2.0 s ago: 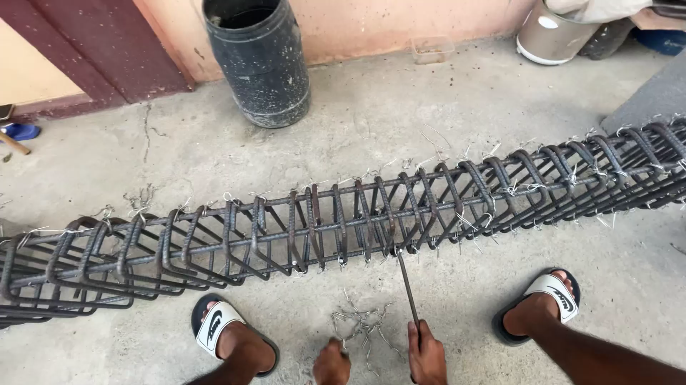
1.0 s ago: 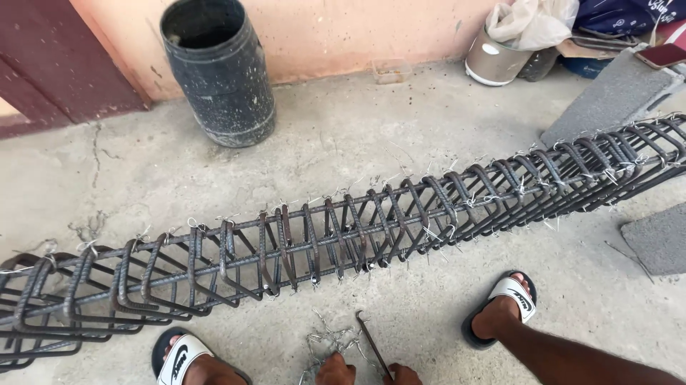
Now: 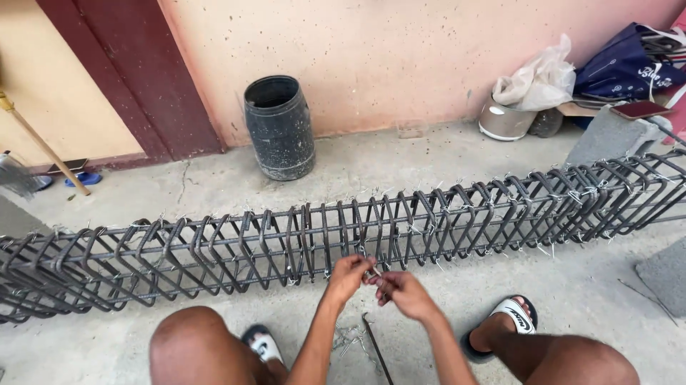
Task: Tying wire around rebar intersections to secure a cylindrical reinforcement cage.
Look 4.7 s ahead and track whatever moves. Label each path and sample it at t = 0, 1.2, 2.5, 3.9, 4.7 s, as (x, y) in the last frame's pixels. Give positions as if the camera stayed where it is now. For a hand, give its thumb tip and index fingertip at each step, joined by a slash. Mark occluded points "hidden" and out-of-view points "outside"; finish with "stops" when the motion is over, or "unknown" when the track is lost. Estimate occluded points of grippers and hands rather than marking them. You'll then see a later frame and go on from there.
short piece of silver tie wire: (373, 274) (392, 238) (372, 274) (378, 269) (382, 266)
left hand: (373, 263)/(376, 266) (392, 230)/(377, 232) (384, 245)/(382, 244) (389, 239)/(391, 238) (390, 237)/(391, 236)
right hand: (381, 283)/(374, 288) (407, 250)/(400, 256) (375, 277)/(373, 276) (382, 271)/(378, 267) (382, 271)/(377, 276)

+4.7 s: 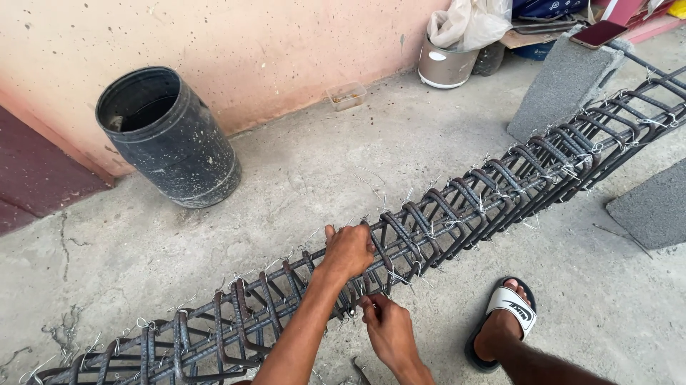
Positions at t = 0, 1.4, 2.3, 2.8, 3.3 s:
short piece of silver tie wire: (364, 294) (370, 282) (371, 290) (372, 290) (371, 284)
left hand: (366, 252)/(368, 251) (363, 256)/(374, 255) (368, 296)/(367, 256) (358, 298)/(369, 248) (360, 289)/(370, 256)
right hand: (366, 304)/(361, 309) (374, 297)/(374, 309) (385, 301)/(377, 301) (377, 291)/(380, 304) (381, 286)/(377, 297)

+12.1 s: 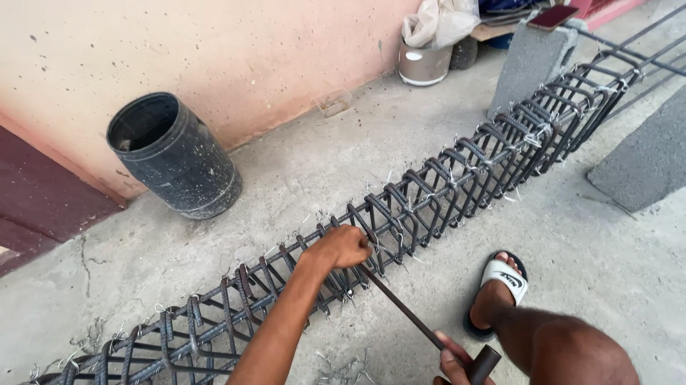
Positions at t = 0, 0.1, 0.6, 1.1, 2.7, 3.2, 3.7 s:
long metal wire-tying hook: (417, 322) (416, 313) (427, 290) (419, 261) hidden hidden (421, 300)
left hand: (364, 252)/(360, 256) (366, 255)/(365, 253) (369, 247)/(371, 248) (370, 244)/(369, 250) (417, 262)/(399, 295) (331, 234)/(333, 230) (331, 242)/(336, 232)
right hand: (449, 356)/(439, 340) (462, 343)/(452, 333) (469, 311)/(470, 310) (464, 271)/(467, 270) unknown

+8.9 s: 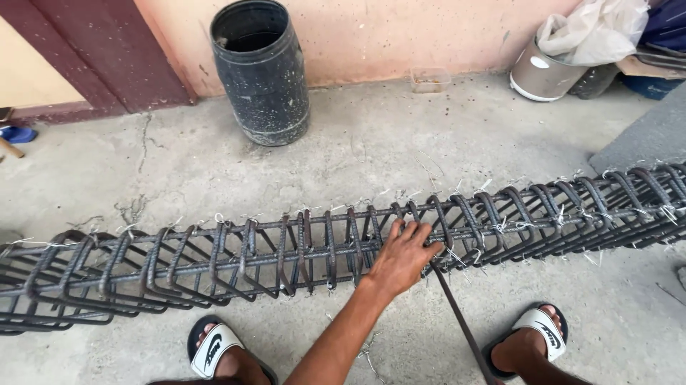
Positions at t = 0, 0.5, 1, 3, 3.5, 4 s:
long metal wire-tying hook: hidden hidden (455, 320) hidden hidden (424, 343)
left hand: (418, 256)/(433, 248) (410, 252)/(427, 247) (411, 256)/(436, 248) (428, 264)/(430, 256) (400, 279)/(378, 217) (398, 275)/(376, 204)

